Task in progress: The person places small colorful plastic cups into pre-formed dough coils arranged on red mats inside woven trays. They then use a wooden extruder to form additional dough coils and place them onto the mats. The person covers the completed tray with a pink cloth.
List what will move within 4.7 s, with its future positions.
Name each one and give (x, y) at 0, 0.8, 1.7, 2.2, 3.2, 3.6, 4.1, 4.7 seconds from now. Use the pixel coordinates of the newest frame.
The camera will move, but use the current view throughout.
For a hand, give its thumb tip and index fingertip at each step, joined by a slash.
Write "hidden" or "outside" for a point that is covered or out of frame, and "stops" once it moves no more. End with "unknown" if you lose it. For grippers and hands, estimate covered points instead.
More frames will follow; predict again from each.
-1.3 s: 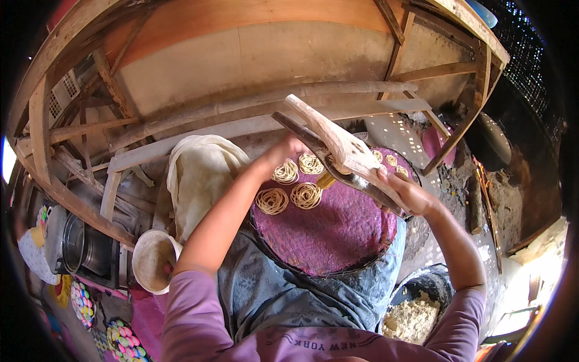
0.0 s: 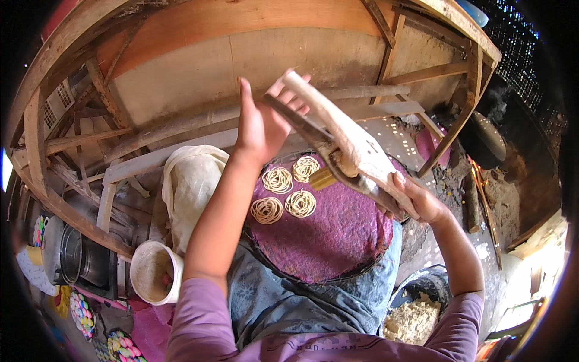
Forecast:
wooden dough extruder with brass nozzle: (348, 149) (346, 147) (359, 158) (367, 150) (344, 134) (348, 128) (354, 133) (357, 131)
left hand: (249, 85)/(293, 80) (265, 96)/(284, 102) (329, 151)/(334, 171) (337, 154)/(335, 171) (275, 93)/(292, 99) (271, 82)/(286, 92) (290, 86)/(310, 89) (344, 140)/(343, 146)
right hand: (398, 171)/(378, 194) (378, 149)/(375, 179) (394, 176)/(381, 195) (397, 169)/(385, 186) (370, 134)/(372, 163) (374, 125)/(378, 156) (383, 137)/(383, 160) (386, 139)/(382, 160)

